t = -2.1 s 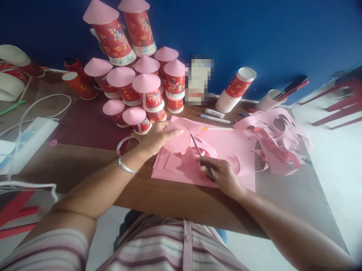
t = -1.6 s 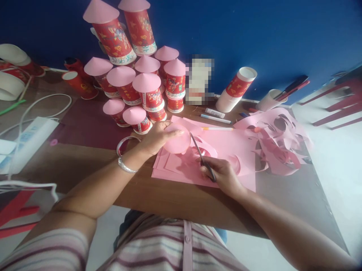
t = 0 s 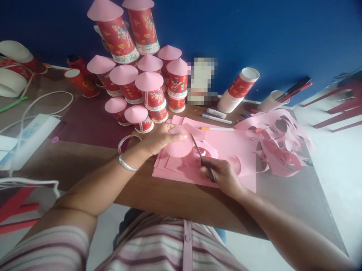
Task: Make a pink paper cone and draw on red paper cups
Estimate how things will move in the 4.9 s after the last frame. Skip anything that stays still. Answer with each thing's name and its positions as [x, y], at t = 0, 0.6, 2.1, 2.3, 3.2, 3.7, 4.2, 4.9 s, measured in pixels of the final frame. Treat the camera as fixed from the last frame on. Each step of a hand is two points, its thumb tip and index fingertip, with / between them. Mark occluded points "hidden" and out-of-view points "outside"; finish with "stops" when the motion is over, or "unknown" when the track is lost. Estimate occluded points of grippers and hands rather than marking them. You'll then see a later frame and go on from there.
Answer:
left hand: [187, 137]/[184, 138] [187, 137]/[184, 138] [187, 132]/[184, 129] [187, 133]/[184, 132] [188, 134]/[185, 135] [186, 137]/[184, 137] [187, 135]/[185, 134] [187, 135]/[186, 133]

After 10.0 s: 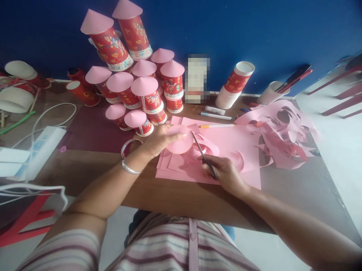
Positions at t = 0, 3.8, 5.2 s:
black-handled scissors: [204, 157] [220, 129] [210, 129]
pink paper circle: [179, 139] hidden [189, 135]
right hand: [200, 164]/[198, 166] [206, 138]/[213, 129] [200, 140]/[204, 133]

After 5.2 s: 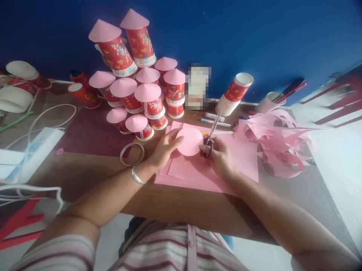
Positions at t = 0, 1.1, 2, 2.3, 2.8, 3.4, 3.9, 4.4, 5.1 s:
left hand: [184, 137]/[190, 131] [169, 121]/[179, 121] [175, 127]/[174, 117] [176, 126]/[176, 138] [173, 125]/[180, 121] [178, 129]/[178, 121] [173, 124]/[176, 120] [179, 130]/[174, 121] [190, 142]/[188, 140]

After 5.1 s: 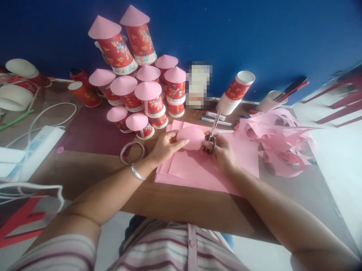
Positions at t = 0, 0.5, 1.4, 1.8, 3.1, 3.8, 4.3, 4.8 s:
black-handled scissors: [213, 132] [208, 136] [210, 134] [209, 138] [202, 147] stops
pink paper circle: [191, 139] [189, 144] [190, 142] [181, 131] stops
left hand: [190, 141]/[188, 139] [186, 144]/[181, 145] [190, 143]/[190, 142] [182, 132]/[180, 134] [179, 131]/[181, 128] [180, 132]/[180, 133] stops
right hand: [203, 141]/[207, 136] [199, 147]/[202, 141] [197, 149]/[203, 138] [202, 144]/[202, 135] [199, 154]/[194, 149] [202, 154]/[192, 147] stops

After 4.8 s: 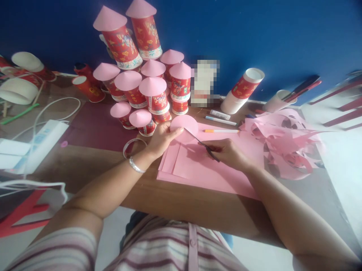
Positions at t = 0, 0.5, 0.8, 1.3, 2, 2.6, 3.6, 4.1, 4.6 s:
black-handled scissors: [204, 145] [204, 145] [203, 145] [204, 145] [204, 145] [203, 145] [219, 141] [227, 144] hidden
pink paper circle: [184, 127] [184, 127] [184, 127] [184, 127] [184, 127] [184, 127] [188, 128] [194, 138] [196, 137]
left hand: [184, 128]/[183, 131] [184, 129]/[185, 129] [184, 128]/[185, 127] [184, 129]/[185, 128] [184, 128]/[185, 128] [184, 128]/[185, 128] [188, 133]/[188, 125] [193, 139]/[186, 143] [193, 137]/[191, 138]
right hand: [208, 152]/[196, 146] [210, 152]/[196, 147] [208, 152]/[196, 144] [210, 153]/[196, 145] [208, 153]/[197, 149] [206, 152]/[196, 146] [229, 145]/[223, 140] [241, 148]/[237, 147] unknown

